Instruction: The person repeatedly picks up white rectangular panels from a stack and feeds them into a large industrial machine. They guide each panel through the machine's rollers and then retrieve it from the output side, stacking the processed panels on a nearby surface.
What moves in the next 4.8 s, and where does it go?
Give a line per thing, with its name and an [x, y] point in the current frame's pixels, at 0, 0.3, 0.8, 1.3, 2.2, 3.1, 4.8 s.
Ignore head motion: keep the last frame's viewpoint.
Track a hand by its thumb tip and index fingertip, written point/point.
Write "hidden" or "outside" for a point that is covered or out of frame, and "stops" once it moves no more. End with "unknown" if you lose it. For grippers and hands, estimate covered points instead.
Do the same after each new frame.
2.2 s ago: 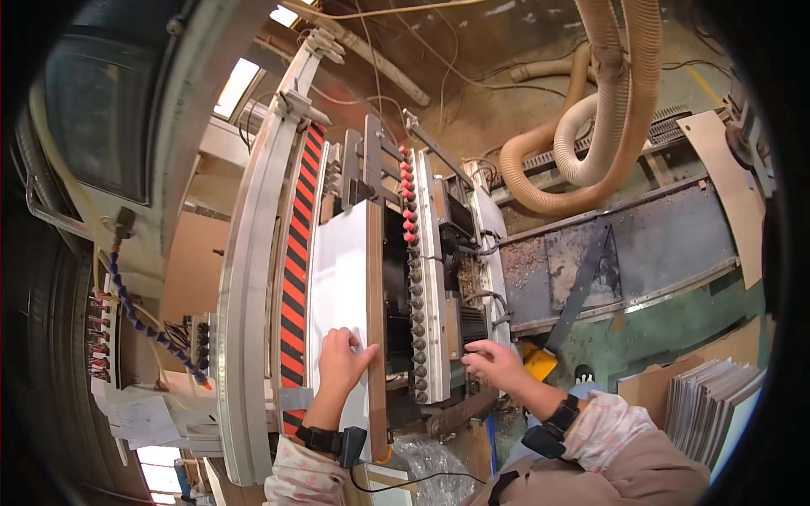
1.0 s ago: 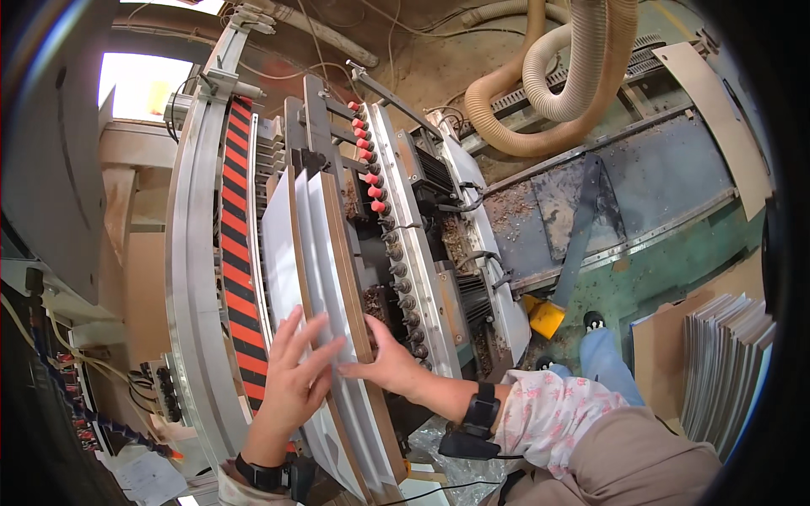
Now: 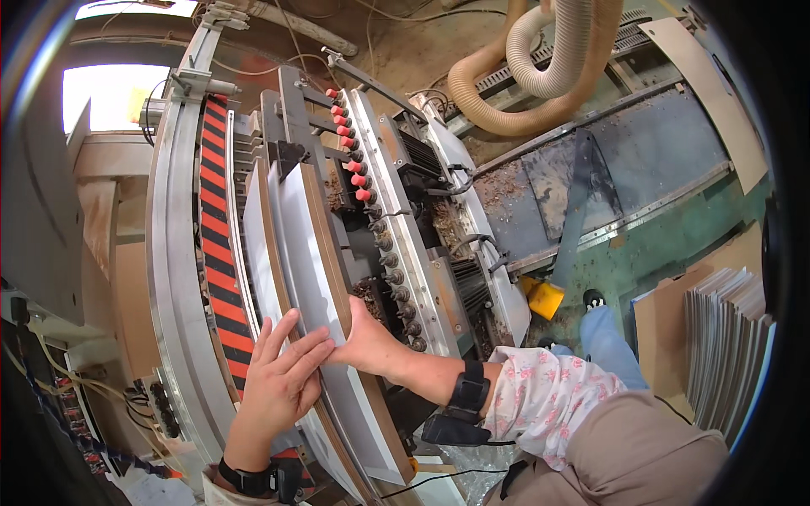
bunch of white rectangular panels: [329, 310] [324, 314] [424, 310] [734, 407] hidden hidden hidden
bunch of white rectangular panels: [278, 316] [256, 330] [271, 264] hidden hidden [316, 393] [334, 342]
left hand: [310, 374]/[319, 355] [267, 387]/[271, 374] [308, 365]/[310, 356] [381, 360]/[378, 319] unknown
right hand: [315, 354]/[337, 301] [320, 330]/[335, 313] [444, 359]/[437, 337] [707, 431]/[712, 408] unknown

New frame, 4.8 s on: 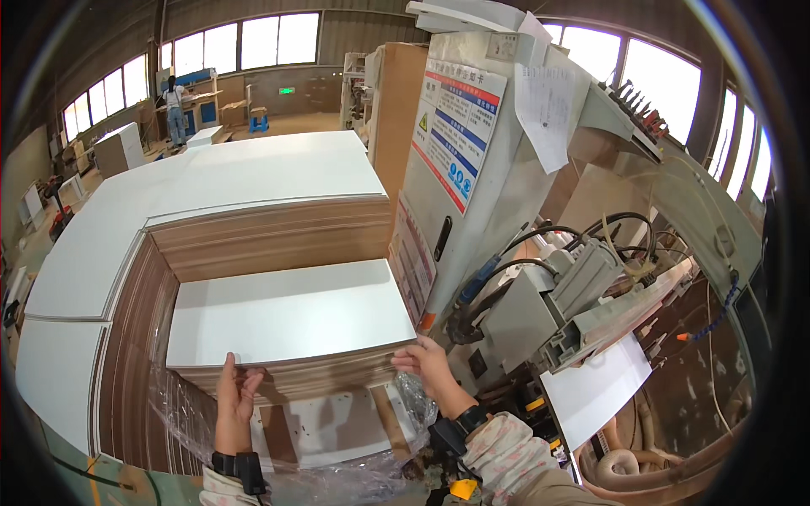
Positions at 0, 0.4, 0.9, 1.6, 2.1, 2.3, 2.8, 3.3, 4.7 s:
bunch of white rectangular panels: [289, 314] [310, 332] [357, 367] [590, 475] [652, 419] [658, 399] [653, 387] [611, 384] [602, 383]
bunch of white rectangular panels: hidden hidden [307, 296] [307, 296] [307, 296] [307, 296] [307, 296] [307, 296] [287, 315]
left hand: [229, 354]/[240, 371] [233, 354]/[245, 358] [226, 405]/[235, 399] [374, 483]/[374, 479] [521, 448]/[509, 457] [524, 420]/[519, 422] [545, 411]/[545, 409] [564, 417]/[556, 398] [286, 358]/[300, 367]
right hand: [409, 346]/[406, 340] [419, 372]/[416, 365] [405, 376]/[398, 366] [564, 486]/[558, 478] [604, 410]/[612, 418] [606, 393]/[616, 402] [611, 393]/[615, 399] [616, 402]/[623, 401] [627, 391]/[630, 390]

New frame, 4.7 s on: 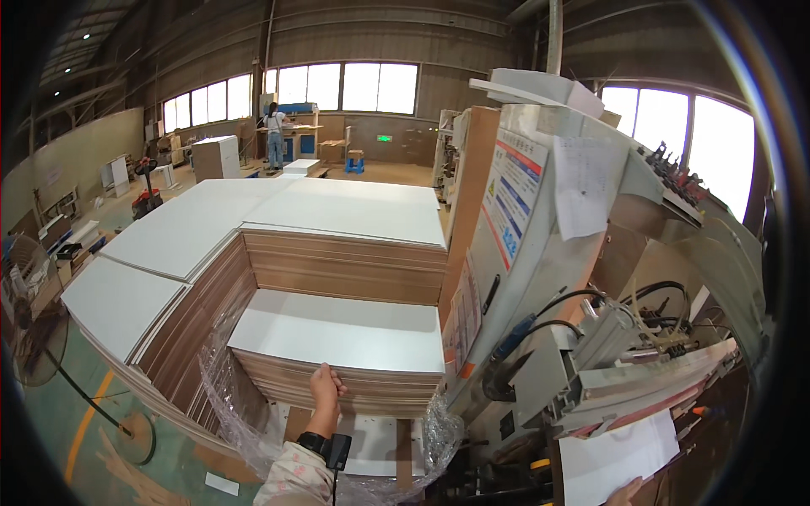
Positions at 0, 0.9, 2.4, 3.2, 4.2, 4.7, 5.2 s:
bunch of white rectangular panels: [618, 458] [611, 455] [640, 454] [649, 449] hidden hidden [608, 459]
left hand: [326, 365]/[336, 375] outside [608, 480]/[613, 472] [621, 465]/[629, 458] outside unknown
right hand: [640, 470]/[645, 470] [637, 471]/[642, 468] outside [623, 476]/[616, 471] unknown

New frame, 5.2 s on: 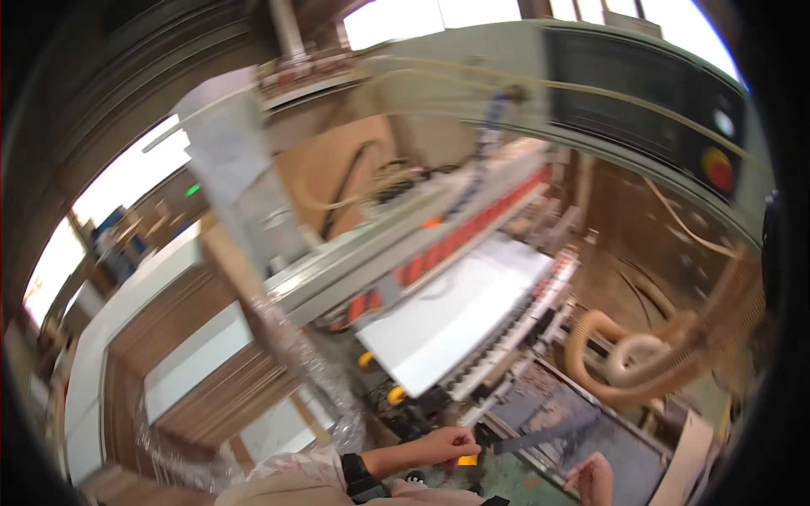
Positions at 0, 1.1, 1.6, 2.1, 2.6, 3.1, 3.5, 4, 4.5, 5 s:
bunch of white rectangular panels: [196, 361] [173, 357] [175, 367] [172, 370] [173, 377] [232, 378] [381, 388] [464, 316] [471, 288] [458, 286]
left hand: [480, 448]/[470, 451] [171, 412]/[187, 416] [179, 416]/[189, 416] [182, 426]/[191, 424] [188, 443]/[199, 438] [214, 446]/[213, 441] [291, 454]/[304, 452] [366, 409]/[365, 407] [383, 371]/[389, 377] [384, 355]/[387, 357]
right hand: [599, 455]/[585, 472] [257, 352]/[261, 349] [268, 381]/[276, 380] [286, 373]/[270, 369] [261, 382]/[262, 373] [291, 427]/[293, 409] [483, 412]/[482, 399] [506, 317]/[525, 324] [492, 298]/[515, 303] [496, 309]/[512, 306]

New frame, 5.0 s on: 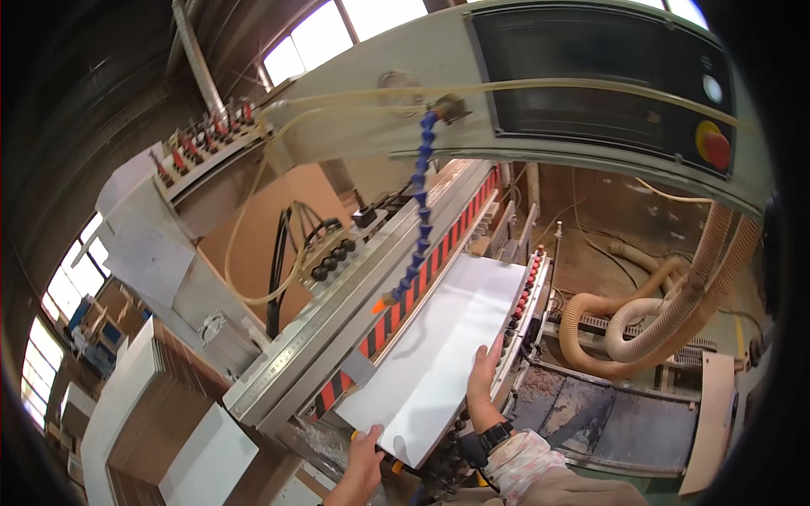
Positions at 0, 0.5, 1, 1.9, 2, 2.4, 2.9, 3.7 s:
bunch of white rectangular panels: [433, 354] [433, 357] [434, 361] [472, 347] [469, 348] [467, 351] [442, 353] [456, 338]
bunch of white rectangular panels: [206, 458] [206, 458] [206, 458] [206, 458] [226, 470] [211, 459] [214, 434] hidden
left hand: [374, 428]/[379, 426] [382, 443]/[389, 441] [393, 448]/[396, 442] [250, 497]/[263, 494] [229, 497]/[243, 496] [215, 486]/[226, 493] [301, 491]/[309, 500] [465, 379]/[449, 367]
right hand: [482, 347]/[499, 336] [485, 370]/[496, 356] [483, 373]/[495, 359] [512, 357]/[515, 345] [509, 357]/[513, 345] [506, 367]/[513, 360] [471, 375]/[488, 363] [544, 428]/[531, 430]

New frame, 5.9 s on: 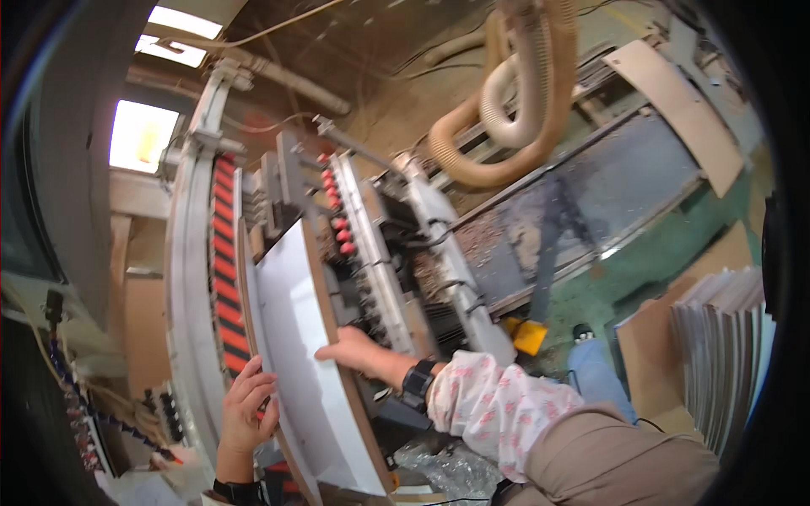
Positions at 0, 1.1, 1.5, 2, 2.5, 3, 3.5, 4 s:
bunch of white rectangular panels: [263, 361] hidden hidden [328, 380] stops
left hand: [270, 400]/[270, 391] [714, 342]/[701, 333] [764, 300]/[752, 287] [663, 344]/[653, 324] outside outside outside outside

